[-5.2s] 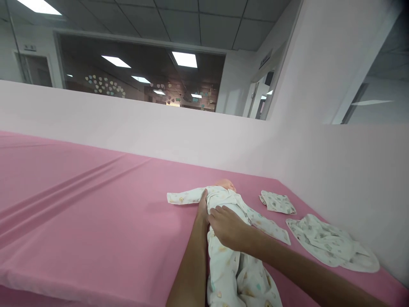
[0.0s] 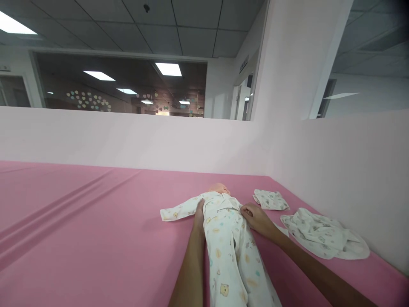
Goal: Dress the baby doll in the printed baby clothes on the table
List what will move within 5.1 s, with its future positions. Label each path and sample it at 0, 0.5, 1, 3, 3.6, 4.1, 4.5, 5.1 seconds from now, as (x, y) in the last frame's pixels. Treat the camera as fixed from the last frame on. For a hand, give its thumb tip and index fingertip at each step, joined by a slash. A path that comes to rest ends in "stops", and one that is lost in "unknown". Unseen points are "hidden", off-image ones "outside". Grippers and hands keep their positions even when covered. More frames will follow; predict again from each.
baby doll: hidden (220, 211) (217, 211) (225, 210) (235, 208) stops
printed baby pants: (233, 256) (230, 257) (224, 258) (236, 254) (248, 249) stops
right hand: (241, 211)/(240, 214) (210, 214)/(212, 217) (208, 210)/(207, 209) (244, 214)/(244, 212) (246, 213)/(242, 215) (258, 217)/(256, 220) (253, 218)/(256, 228) (255, 235)/(249, 234)

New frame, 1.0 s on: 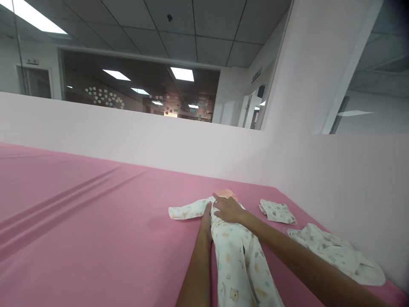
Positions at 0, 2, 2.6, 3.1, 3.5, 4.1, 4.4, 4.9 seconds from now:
baby doll: (229, 215) (238, 215) (249, 214) stops
printed long-sleeved baby top: (220, 203) (220, 203) (231, 205) (234, 209) (237, 209) (233, 214) (235, 214) (231, 214)
printed baby pants: (242, 260) (252, 258) (264, 255) stops
left hand: (214, 202)/(222, 201) (216, 212)/(214, 219) (218, 206)/(215, 212) (212, 212)/(214, 210) (222, 211)/(225, 211) (212, 209)/(214, 201) (228, 207)/(228, 203) (199, 223)/(203, 221)
right hand: (217, 213)/(216, 213) (253, 222)/(253, 220) (254, 221)/(251, 224) (268, 226)/(267, 229) (265, 227)/(267, 237) (264, 244)/(258, 243) (263, 245)/(259, 244) (261, 244)/(264, 251)

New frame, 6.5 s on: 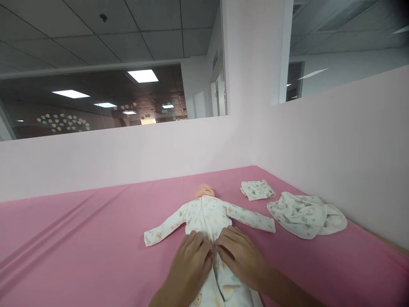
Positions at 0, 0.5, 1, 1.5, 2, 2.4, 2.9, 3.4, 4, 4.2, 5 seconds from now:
printed long-sleeved baby top: (208, 217) (208, 221) (208, 222) (209, 222) (204, 223) stops
left hand: (207, 251)/(211, 260) (193, 208)/(194, 212) (197, 206)/(199, 208) (202, 201)/(205, 203) (197, 203)/(201, 201) (197, 206)/(201, 204) (205, 209)/(208, 207) (202, 208)/(207, 206) (203, 210)/(204, 214) (201, 209)/(200, 215) (197, 208)/(198, 213)
right hand: (221, 246)/(222, 257) (202, 200)/(205, 198) (211, 195)/(209, 199) (209, 191)/(207, 197) (202, 204)/(204, 206) (205, 206)/(205, 211) (211, 203)/(209, 209) (210, 205)/(209, 209) (206, 205)/(207, 210) (206, 206)/(205, 210) (212, 219)/(213, 224)

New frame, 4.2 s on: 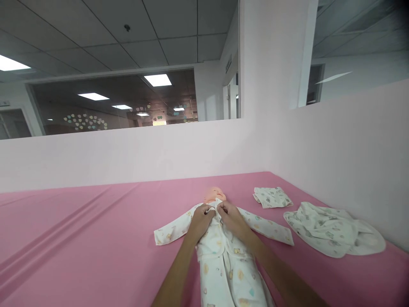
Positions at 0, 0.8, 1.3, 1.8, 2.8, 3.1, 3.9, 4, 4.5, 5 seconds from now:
printed long-sleeved baby top: (217, 229) (215, 226) (222, 223) (221, 224) (233, 217) (191, 226) (186, 242) (186, 242) (189, 241) (181, 247)
left hand: (215, 211)/(213, 217) (210, 209)/(211, 215) (218, 223)/(222, 226) (216, 225)/(218, 231) (172, 217)/(173, 212) (196, 212)/(194, 208) (170, 227)/(172, 228) (170, 227)/(173, 227) (173, 230)/(173, 228) (172, 219)/(173, 223)
right hand: (219, 208)/(218, 212) (226, 222)/(227, 228) (228, 222)/(231, 228) (226, 221)/(229, 228) (275, 218)/(281, 225) (209, 210)/(206, 208) (199, 219)/(196, 209) (196, 223)/(195, 212) (193, 216)/(192, 212) (180, 232)/(177, 223)

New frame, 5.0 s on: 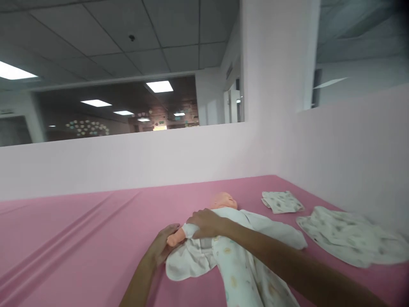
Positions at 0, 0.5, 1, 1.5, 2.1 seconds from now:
baby doll: (230, 233) (235, 224) (235, 226) (234, 226) (232, 224)
printed long-sleeved baby top: (195, 258) (267, 229) (271, 227) (278, 232) (276, 239)
left hand: (183, 226)/(184, 231) (209, 208)/(210, 206) (258, 221)/(262, 215) (263, 224)/(266, 221) (276, 230)/(277, 220)
right hand: (193, 240)/(188, 231) (298, 221)/(305, 231) (307, 214)/(304, 219) (298, 211)/(298, 210) (291, 221)/(290, 225)

